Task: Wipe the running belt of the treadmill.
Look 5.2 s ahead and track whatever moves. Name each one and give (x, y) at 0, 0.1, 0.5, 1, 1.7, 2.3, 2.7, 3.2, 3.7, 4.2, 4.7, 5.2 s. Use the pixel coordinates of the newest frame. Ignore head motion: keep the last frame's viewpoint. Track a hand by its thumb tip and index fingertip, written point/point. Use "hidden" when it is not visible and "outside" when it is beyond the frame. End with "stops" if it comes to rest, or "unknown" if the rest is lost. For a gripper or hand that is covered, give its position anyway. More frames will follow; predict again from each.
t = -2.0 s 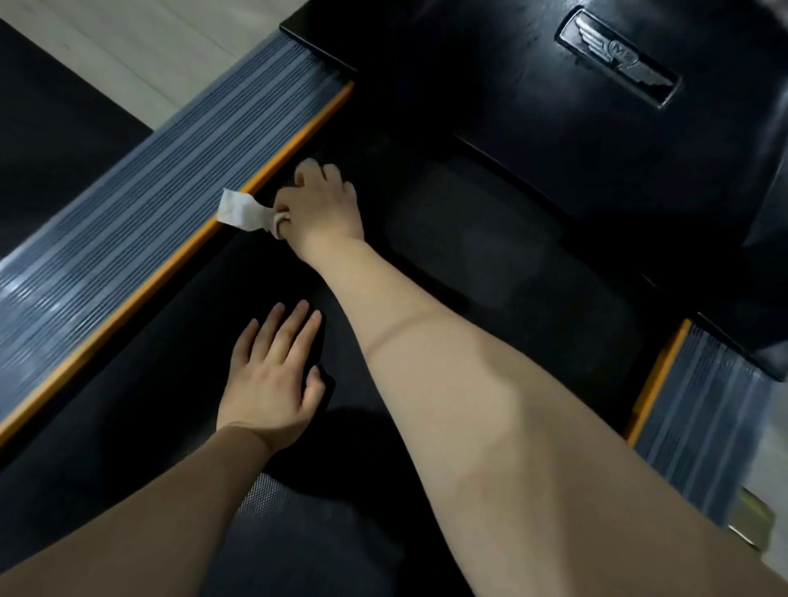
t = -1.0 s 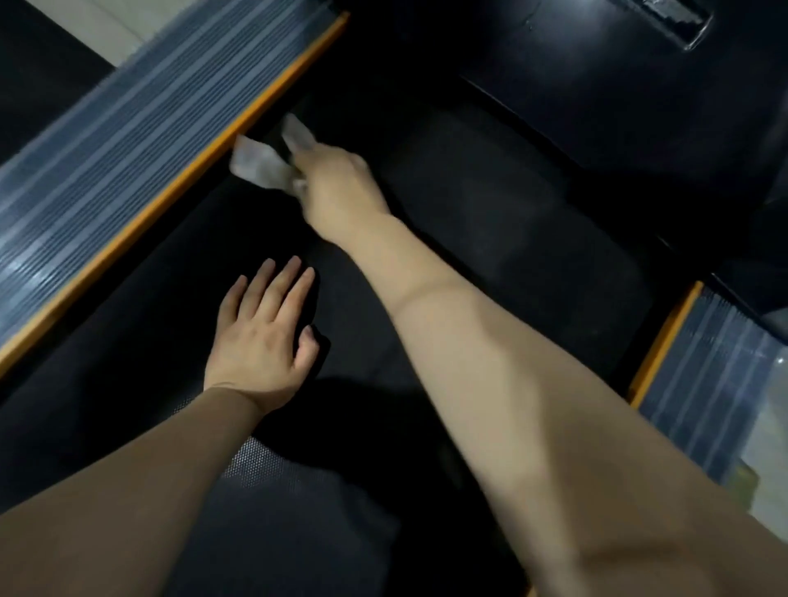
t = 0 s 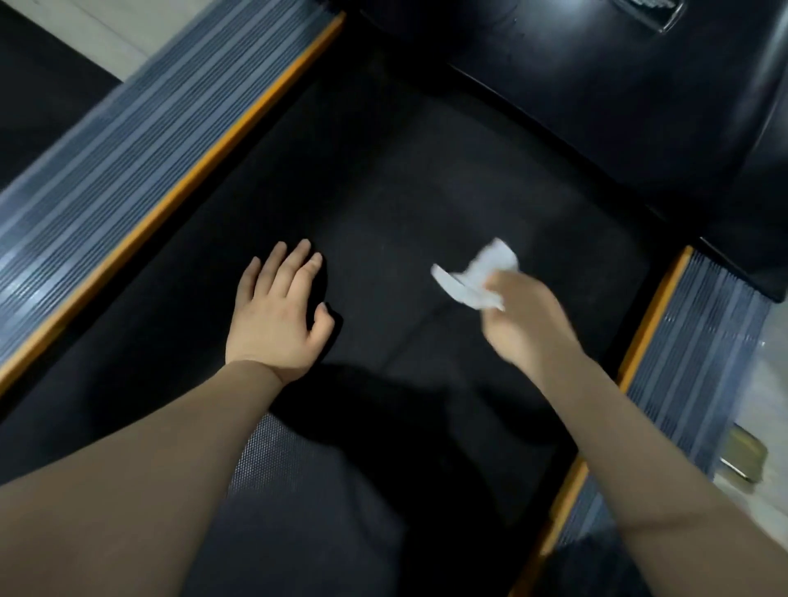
crumpled white wipe: (478, 278) (553, 341) (562, 332) (238, 203) (245, 235) (406, 278) (366, 305) (316, 252) (387, 353) (395, 371) (186, 241) (489, 457)
left hand: (321, 304)/(311, 257) (322, 303)/(314, 256) (251, 364)/(241, 310) (239, 372)/(234, 316) (239, 372)/(234, 315) (239, 372)/(234, 317) (239, 372)/(234, 317) (238, 371)/(234, 319) (234, 371)/(232, 323) (202, 494)/(173, 440) stops
right hand: (497, 304)/(489, 296) (566, 375)/(555, 359) (574, 356)/(592, 349) (255, 233)/(244, 207) (244, 259)/(247, 263) (381, 305)/(379, 296) (384, 339)/(374, 322) (310, 269)/(300, 257) (390, 394)/(385, 378) (392, 394)/(394, 391) (194, 273)/(187, 254) (513, 490)/(511, 502)

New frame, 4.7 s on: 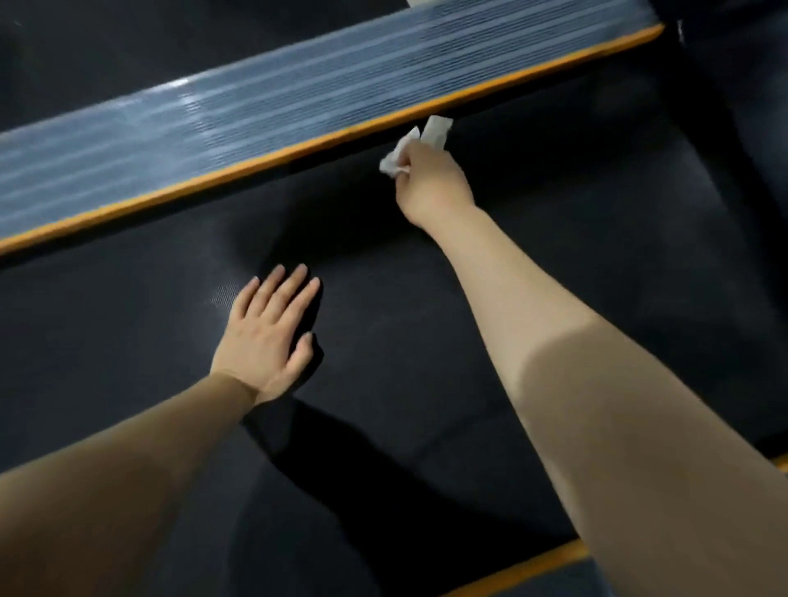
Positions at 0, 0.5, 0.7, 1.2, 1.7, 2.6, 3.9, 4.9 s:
crumpled white wipe: (415, 145) (536, 467) (477, 371) (401, 254) (456, 490) (425, 524) (301, 339) (369, 516)
left hand: (309, 333)/(310, 279) (309, 331)/(312, 281) (308, 331)/(312, 279) (299, 337)/(314, 281) (229, 486)/(202, 438) (272, 525)/(300, 475) (264, 499)/(283, 448) (236, 471)/(235, 415)
right hand: (405, 173)/(406, 156) (537, 508)/(537, 512) (462, 381)/(455, 391) (407, 263)/(400, 252) (453, 494)/(457, 484) (450, 532)/(450, 522) (327, 342)/(339, 330) (398, 543)/(395, 557)

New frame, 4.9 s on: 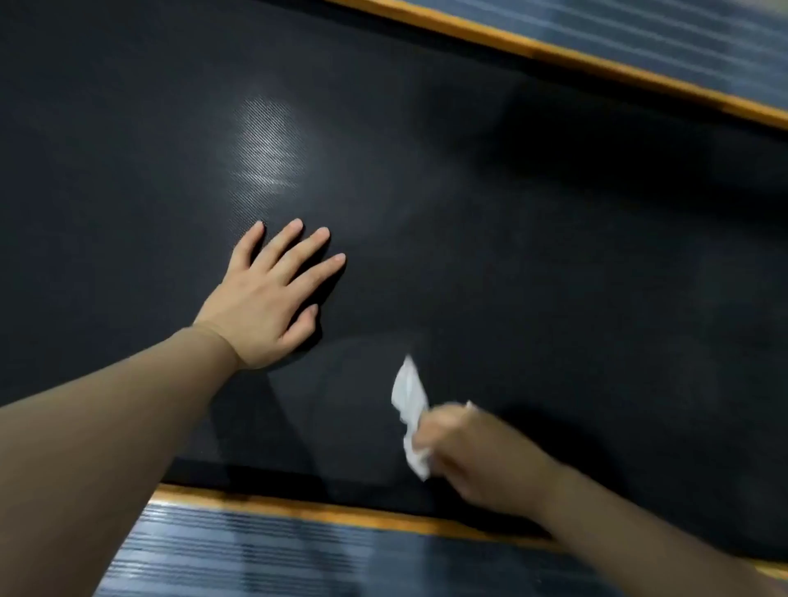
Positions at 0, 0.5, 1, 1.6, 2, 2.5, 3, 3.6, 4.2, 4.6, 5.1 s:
crumpled white wipe: (414, 416) (449, 101) (357, 420) (353, 359) (320, 259) (285, 307) (285, 348) (255, 474) (206, 207) (189, 170) (253, 20)
left hand: (312, 305)/(334, 256) (312, 305)/(333, 256) (308, 305)/(332, 257) (306, 302)/(330, 263) (200, 265)/(213, 208) (101, 250)/(108, 194) (105, 259)/(95, 210) (166, 400)/(151, 346) (61, 415)/(20, 371) (21, 406)/(15, 360) (19, 411)/(22, 362)
right hand: (434, 452)/(424, 463) (486, 108)/(479, 104) (394, 402)/(393, 411) (382, 388)/(364, 400) (356, 254)/(352, 250) (310, 327)/(305, 333) (310, 381)/(301, 377) (302, 458)/(297, 460) (243, 235)/(228, 233) (228, 192)/(216, 184) (267, 23)/outside

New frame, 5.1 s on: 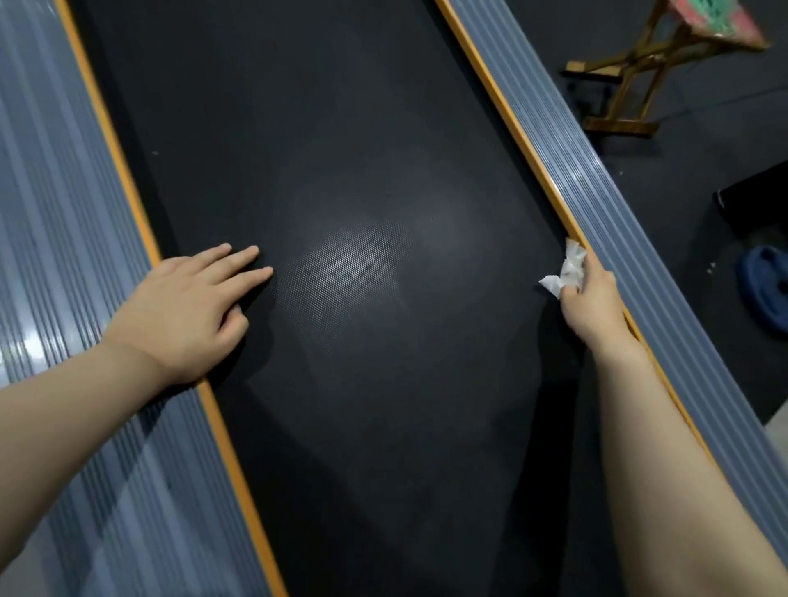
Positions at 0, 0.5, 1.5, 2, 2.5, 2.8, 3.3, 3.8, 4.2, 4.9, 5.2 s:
crumpled white wipe: (565, 272) (564, 277) (565, 294) (276, 437) (515, 263) (284, 435) (469, 218) (228, 395) (543, 233) (352, 260) (519, 199)
left hand: (240, 307)/(262, 275) (239, 306)/(261, 274) (240, 304)/(259, 274) (239, 305)/(258, 276) (240, 303)/(257, 278) (239, 306)/(257, 280) (234, 298)/(249, 254) (227, 294)/(244, 251) (228, 293)/(248, 264) (225, 237)/(234, 208) (226, 212)/(242, 185)
right hand: (574, 283)/(577, 251) (588, 272)/(579, 255) (580, 304)/(571, 294) (289, 440)/(286, 434) (516, 280)/(519, 271) (307, 462)/(284, 451) (475, 253)/(469, 237) (242, 409)/(224, 388) (546, 236)/(543, 237) (372, 259)/(364, 259) (526, 211)/(531, 206)

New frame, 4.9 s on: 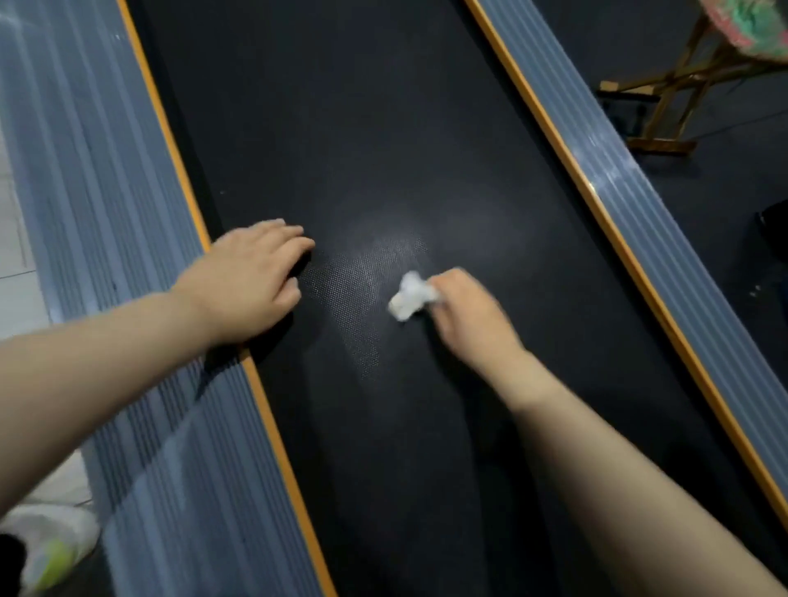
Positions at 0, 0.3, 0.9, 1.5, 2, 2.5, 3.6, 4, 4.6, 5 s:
crumpled white wipe: (412, 297) (574, 230) (536, 208) (261, 309) (519, 177) (221, 226) (511, 125) (511, 139) (231, 189) (541, 157)
left hand: (295, 278)/(298, 246) (294, 252)/(304, 221) (275, 236)/(302, 218) (265, 228)/(298, 198) (204, 115)/(239, 110) (200, 112)/(239, 113) (228, 84)/(251, 87) (232, 104)/(254, 89) (231, 107)/(251, 95) (231, 113)/(251, 95)
right hand: (433, 296)/(424, 295) (582, 243)/(586, 237) (557, 209)/(552, 222) (277, 328)/(264, 319) (524, 195)/(522, 195) (222, 251)/(219, 243) (533, 134)/(531, 133) (520, 130)/(521, 134) (245, 183)/(248, 192) (548, 152)/(550, 161)

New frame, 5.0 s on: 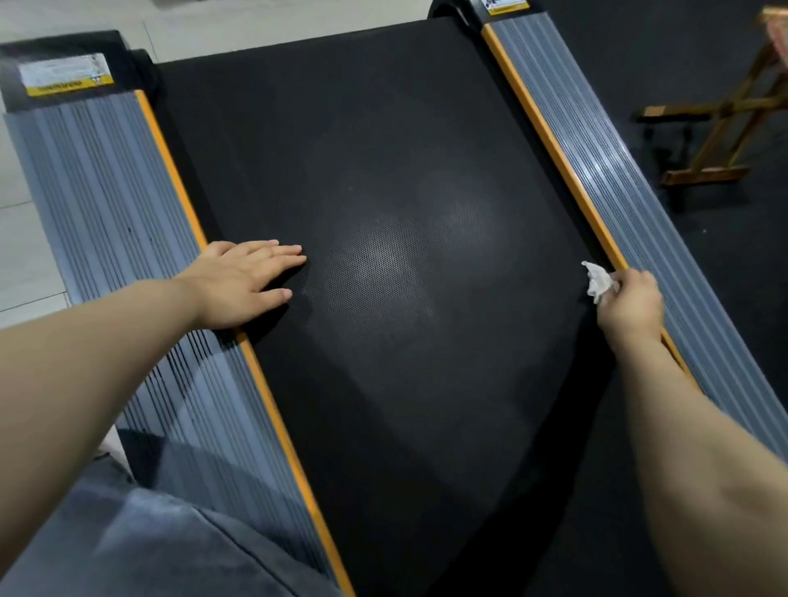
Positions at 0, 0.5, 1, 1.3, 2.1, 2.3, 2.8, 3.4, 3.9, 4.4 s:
crumpled white wipe: (600, 282) (342, 391) (284, 339) (415, 242) (337, 244) (544, 184) (244, 265) (457, 152) (426, 136) (243, 186)
left hand: (291, 286)/(305, 251) (286, 290)/(304, 255) (251, 281)/(294, 250) (255, 260)/(282, 226) (218, 215)/(232, 187) (219, 216)/(233, 188) (214, 212)/(232, 192) (215, 209)/(231, 182) (211, 208)/(206, 157) (203, 186)/(197, 143)
right hand: (608, 281)/(608, 285) (355, 396)/(343, 385) (300, 354)/(294, 342) (427, 252)/(411, 242) (351, 260)/(352, 253) (560, 191)/(555, 195) (255, 283)/(244, 276) (454, 140)/(453, 163) (431, 138)/(432, 131) (252, 201)/(245, 202)

